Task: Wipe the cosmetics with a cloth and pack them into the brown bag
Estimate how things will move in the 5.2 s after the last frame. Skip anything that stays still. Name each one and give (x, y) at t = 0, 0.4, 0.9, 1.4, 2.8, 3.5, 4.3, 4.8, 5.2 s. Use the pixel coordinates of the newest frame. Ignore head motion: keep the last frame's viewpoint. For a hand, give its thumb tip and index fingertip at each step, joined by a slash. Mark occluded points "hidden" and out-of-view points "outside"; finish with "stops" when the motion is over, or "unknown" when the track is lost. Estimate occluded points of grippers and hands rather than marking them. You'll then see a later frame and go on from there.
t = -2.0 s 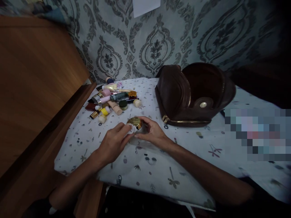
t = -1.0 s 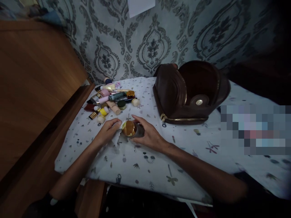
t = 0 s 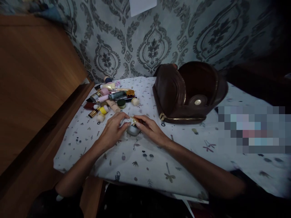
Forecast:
frosted glass jar with gold lid: (134, 127) (132, 126) (133, 125) (133, 125) (133, 123) (131, 125) (133, 123) (133, 120) (134, 120)
small white cloth: (127, 122) (122, 121) (125, 123) (123, 122) (121, 125) (125, 123) (125, 123) (124, 124) (128, 121)
left hand: (129, 122)/(130, 120) (119, 121)/(126, 118) (120, 128)/(133, 117) (124, 123)/(130, 119) (123, 125)/(126, 124) (126, 123)/(130, 121) (126, 124)/(130, 122) (122, 126)/(128, 125) (127, 123)/(133, 121)

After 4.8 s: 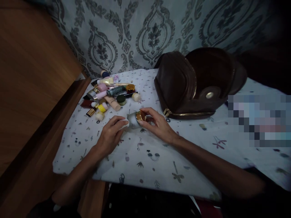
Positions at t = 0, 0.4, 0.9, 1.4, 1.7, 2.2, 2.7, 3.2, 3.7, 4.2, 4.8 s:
small white cloth: (126, 124) (130, 120) (126, 121) (131, 119) (126, 119) (133, 119) (126, 120) (124, 121) (132, 121) (127, 122) (125, 121)
left hand: (124, 126)/(130, 124) (129, 122)/(135, 120) (124, 123)/(129, 121) (130, 124)/(136, 121) (124, 122)/(129, 120) (130, 123)/(137, 121) (126, 124)/(130, 122) (123, 124)/(128, 122) (131, 126)/(137, 124) (125, 126)/(132, 123) (122, 126)/(128, 123)

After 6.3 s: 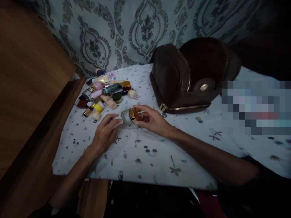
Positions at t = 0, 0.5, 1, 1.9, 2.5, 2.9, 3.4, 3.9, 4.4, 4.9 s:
frosted glass jar with gold lid: (130, 116) (131, 120) (132, 119) (130, 117) (133, 121) (131, 119) (134, 118) (133, 118) (138, 110) (145, 113)
small white cloth: (118, 121) (124, 120) (126, 121) (123, 121) (128, 123) (121, 124) (129, 122) (127, 123) (135, 125) (136, 129)
left hand: (118, 124)/(122, 122) (122, 125)/(129, 122) (123, 125)/(130, 122) (121, 126)/(128, 123) (127, 129)/(134, 127) (120, 130)/(126, 128) (128, 127)/(135, 125) (129, 131)/(134, 129) (140, 134)/(142, 133) (132, 132)/(139, 131)
right hand: (134, 122)/(131, 106) (134, 122)/(130, 109) (134, 124)/(128, 111) (134, 121)/(130, 108) (132, 121)/(133, 118) (135, 115)/(132, 110) (134, 119)/(133, 112) (135, 111)/(139, 117) (143, 104)/(144, 109) (147, 103)/(147, 109)

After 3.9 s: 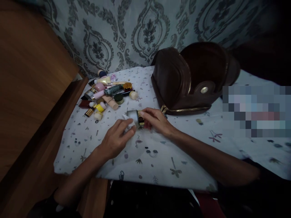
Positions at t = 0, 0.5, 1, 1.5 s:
frosted glass jar with gold lid: (135, 119) (140, 111) (147, 114) (141, 127)
small white cloth: (129, 124) (137, 126) (138, 129) (136, 118)
left hand: (131, 131)/(135, 130) (142, 134)/(144, 133) (134, 132)/(141, 131) (134, 122)/(138, 122)
right hand: (137, 112)/(140, 118) (145, 105)/(145, 110) (149, 104)/(148, 110) (141, 113)/(143, 121)

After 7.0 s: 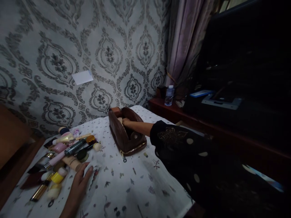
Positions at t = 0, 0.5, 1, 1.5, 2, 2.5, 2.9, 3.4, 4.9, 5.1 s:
small white cloth: (91, 170) (87, 180) (87, 191) outside (43, 158) (31, 157) (54, 181) (83, 193) (85, 185) (87, 187)
frosted glass jar with gold lid: (46, 159) (46, 159) (46, 159) (46, 159) (54, 160) (63, 161) (73, 163) (98, 174) (100, 175) (101, 173)
left hand: (95, 166)/(94, 165) (90, 166)/(90, 165) (85, 192)/(89, 187) (69, 201)/(79, 192) (45, 152)/(42, 154) (39, 148)/(40, 147) (61, 168)/(66, 159) (83, 178)/(88, 181) (85, 184)/(83, 194) (88, 193)/(86, 204)

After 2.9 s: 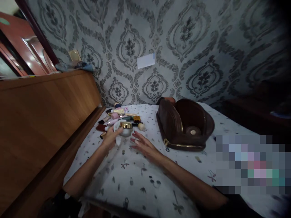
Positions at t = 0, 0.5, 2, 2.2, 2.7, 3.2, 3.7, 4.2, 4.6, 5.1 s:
small white cloth: (117, 133) (132, 151) (133, 147) (135, 149) (147, 156) (136, 144) (133, 148) (133, 143) stops
frosted glass jar with gold lid: (126, 129) (142, 147) (142, 149) (143, 148) (140, 149) (141, 151) (145, 149) (140, 151) stops
left hand: (123, 127)/(124, 124) (134, 142)/(135, 146) (134, 147)/(131, 152) (135, 154)/(133, 159) (143, 161)/(147, 159) (139, 139)/(135, 145) (138, 146)/(132, 147) (134, 145)/(136, 142) stops
right hand: (135, 141)/(132, 131) (139, 155)/(140, 139) (140, 157)/(143, 143) (140, 155)/(144, 143) (144, 154)/(142, 144) (140, 159)/(142, 144) (142, 153)/(143, 140) (141, 152)/(140, 140) (142, 149)/(140, 140) (143, 147)/(138, 141)

